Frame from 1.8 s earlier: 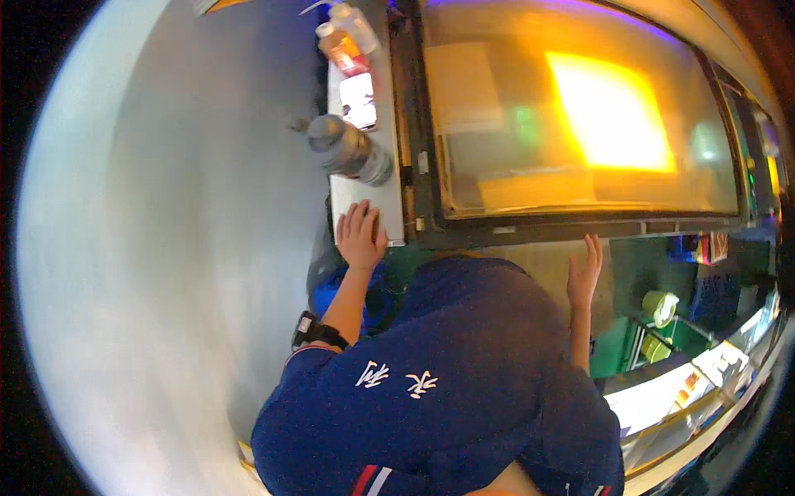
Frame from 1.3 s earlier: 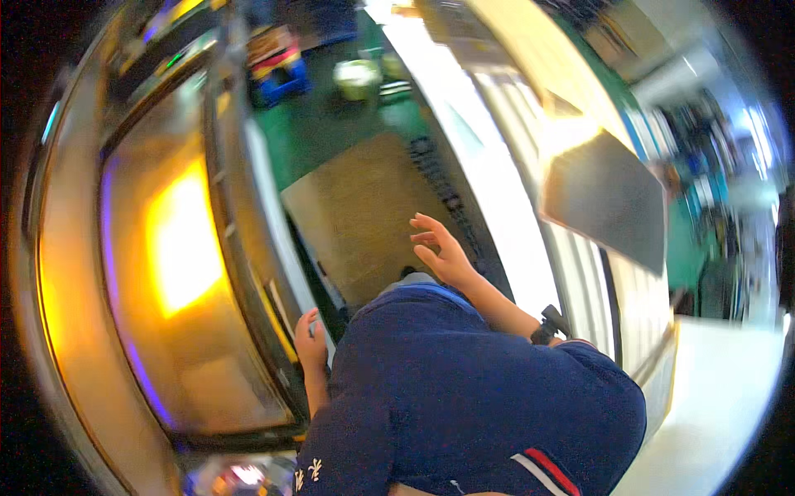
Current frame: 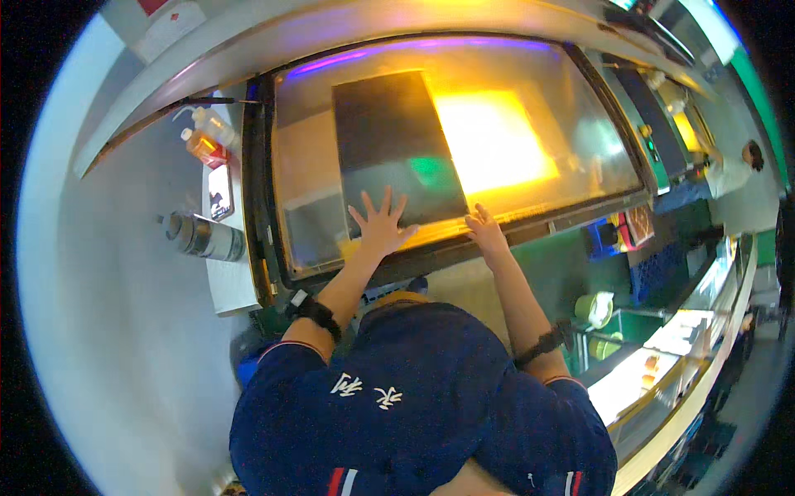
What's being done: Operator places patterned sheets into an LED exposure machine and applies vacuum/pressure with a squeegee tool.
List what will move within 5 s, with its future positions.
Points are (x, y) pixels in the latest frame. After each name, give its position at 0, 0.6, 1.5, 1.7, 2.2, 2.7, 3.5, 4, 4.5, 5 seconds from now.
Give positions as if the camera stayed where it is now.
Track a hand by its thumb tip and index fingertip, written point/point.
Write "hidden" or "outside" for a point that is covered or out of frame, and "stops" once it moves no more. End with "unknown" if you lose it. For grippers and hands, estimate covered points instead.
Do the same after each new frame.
dark rectangular panel: (395, 151) (386, 118) (373, 124) stops
yellow squeegee: (395, 238) (395, 238) (395, 238) (394, 241) (409, 239) (430, 305) (408, 193) (355, 68) (367, 110) (457, 203)
exposure frame with clear lid and black handle: (373, 19) (380, 24) (428, 146) (423, 159) (428, 159) (433, 174) stops
left hand: (414, 225)/(403, 199) (398, 185)/(388, 158) (378, 272)/(365, 267) (372, 272)/(360, 267) (382, 276)/(369, 270) (386, 344)/(387, 333) (358, 216)/(365, 189) (302, 82)/(314, 67) (322, 130)/(335, 108) (403, 261)/(405, 228)
right hand: (469, 216)/(473, 210) (640, 56)/(652, 44) (521, 280)/(533, 271) (525, 283)/(535, 275) (508, 279)/(527, 273) (503, 287)/(506, 266) (474, 180)/(451, 167) (404, 59)/(384, 51) (419, 107)/(413, 101) (592, 145)/(590, 138)

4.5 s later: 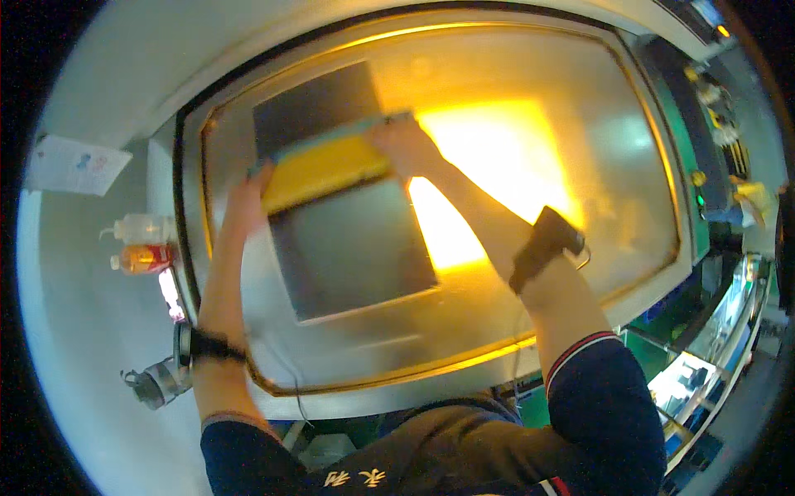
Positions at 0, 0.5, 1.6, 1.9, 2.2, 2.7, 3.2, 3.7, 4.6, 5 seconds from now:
dark rectangular panel: hidden hidden hidden hidden hidden hidden hidden hidden (443, 199) (464, 207)
yellow squeegee: (329, 164) (441, 313) (363, 299) (329, 115) (365, 61) (406, 312) (486, 303) (487, 276) (490, 285) (492, 290)
exposure frame with clear lid and black handle: hidden hidden hidden hidden hidden hidden hidden (418, 133) (398, 214) (342, 375)
left hand: (273, 201)/(287, 164) (373, 394)/(378, 351) (315, 337)/(322, 298) (272, 149)/(289, 118) (283, 95)/(300, 68) (334, 331)/(346, 289) (441, 393)/(417, 366) (419, 431)/(402, 418) (338, 416)/(327, 380) outside/(208, 433)
right hand: (402, 159)/(394, 150) (642, 221)/(641, 206) (447, 298)/(421, 276) (406, 105)/(369, 88) (411, 67)/(382, 49) (474, 289)/(443, 270) (542, 282)/(525, 276) (522, 271)/(510, 251) (520, 356)/(547, 339) (517, 446)/(519, 451)

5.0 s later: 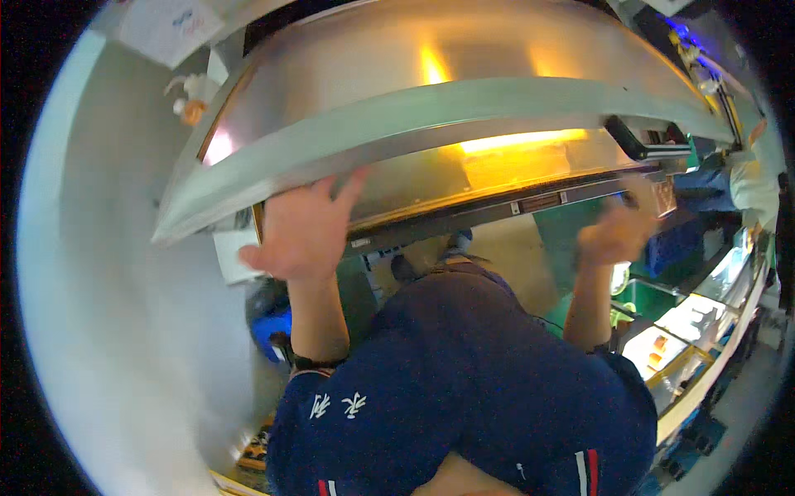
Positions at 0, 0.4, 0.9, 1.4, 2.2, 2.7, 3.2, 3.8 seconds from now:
dark rectangular panel: (490, 97) (498, 115) (499, 102) (431, 126) (451, 219) (524, 428) (472, 443) (495, 479)
pale circle-patterned panel: (376, 112) (376, 112) (376, 112) (356, 141) hidden hidden hidden hidden
pale circle-patterned panel: hidden hidden hidden hidden hidden outside outside (605, 359)
exposure frame with clear lid and black handle: (447, 74) (467, 38) (436, 12) (307, 8) stops
left hand: (242, 264)/(283, 143) (120, 228)/(184, 107) (117, 225)/(175, 75) (316, 151)/(321, 153) (392, 231)/(393, 230) (535, 387)/(546, 377) (463, 493)/(458, 487) (523, 312)/(528, 307)
right hand: (582, 181)/(587, 173) (547, 138)/(556, 117) (557, 133)/(567, 138) (468, 124)/(472, 125) (490, 274)/(492, 284) (458, 434)/(455, 427) (432, 449)/(432, 443) (486, 433)/(481, 432)

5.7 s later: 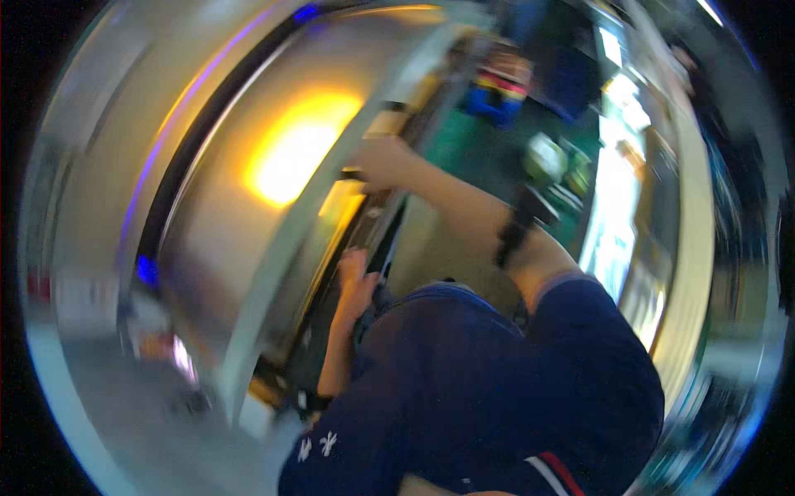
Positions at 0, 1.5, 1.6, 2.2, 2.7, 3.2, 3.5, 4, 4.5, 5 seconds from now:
yellow squeegee: hidden hidden hidden hidden hidden hidden hidden hidden (405, 242) (248, 234)
exposure frame with clear lid and black handle: (280, 174) (291, 188) stops
left hand: (371, 275)/(360, 254) (295, 270)/(273, 267) (298, 276)/(277, 273) (294, 273)/(273, 269) (294, 271)/(270, 268) (367, 226)/(343, 222) (366, 228)/(342, 224) (364, 231)/(338, 227) (410, 285)/(380, 259) (242, 269)/(232, 248)

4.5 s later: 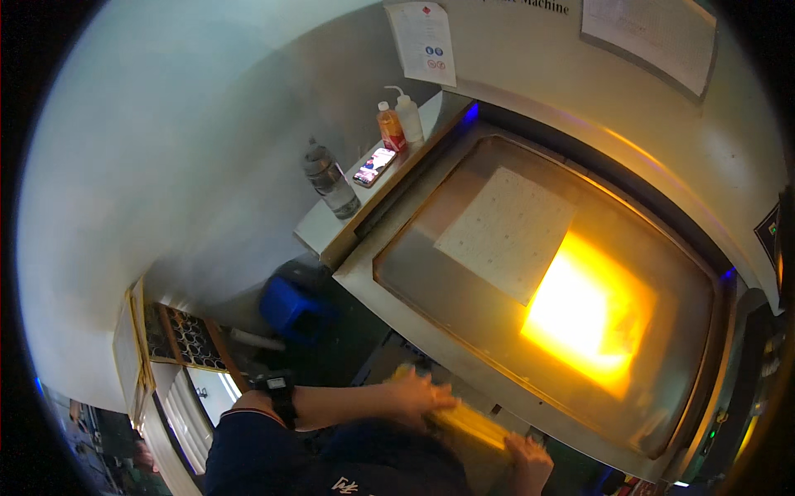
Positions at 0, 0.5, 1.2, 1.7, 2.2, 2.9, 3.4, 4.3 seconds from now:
yellow squeegee: (466, 422) (507, 203) (533, 161) (515, 255) (573, 171) (508, 263) (498, 355) (479, 436)
left hand: (422, 421)/(455, 394) (463, 236)/(486, 223) (490, 187)/(508, 173) (432, 317)/(456, 305) (522, 190)/(541, 180) (447, 280)/(452, 274) (391, 358)/(410, 339) (426, 438)/(436, 419)
right hand: (506, 451)/(510, 440) (540, 282)/(535, 255) (558, 216)/(554, 200) (509, 365)/(509, 339) (594, 227)/(587, 204) (516, 332)/(512, 311) (622, 391)/(633, 378) (677, 428)/(686, 429)

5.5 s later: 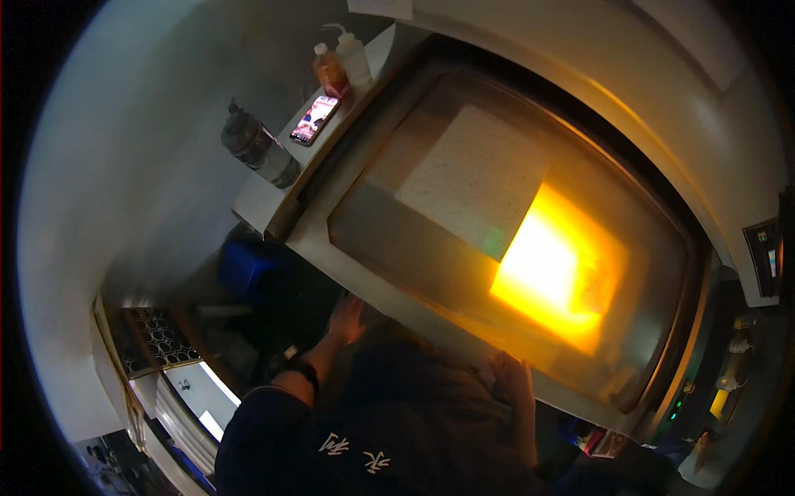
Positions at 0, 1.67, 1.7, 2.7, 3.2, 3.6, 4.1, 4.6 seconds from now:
dark rectangular panel: hidden (502, 127) (502, 127) (502, 127) (470, 209) (464, 196) (458, 209) (428, 489)
exposure frame with clear lid and black handle: hidden (535, 186) (534, 190) (524, 204) (494, 97) stops
left hand: (363, 324)/(361, 301) (400, 240)/(406, 239) (402, 250)/(407, 250) (415, 283)/(421, 275) (441, 272)/(456, 239) (395, 297)/(417, 264) (382, 278)/(401, 242) (387, 317)/(423, 297)
right hand: (492, 360)/(495, 360) (532, 335)/(558, 319) (531, 342)/(557, 326) (562, 432)/(592, 422) (641, 373)/(682, 403) (481, 302)/(509, 306) (480, 320)/(482, 324) (366, 471)/(374, 466)

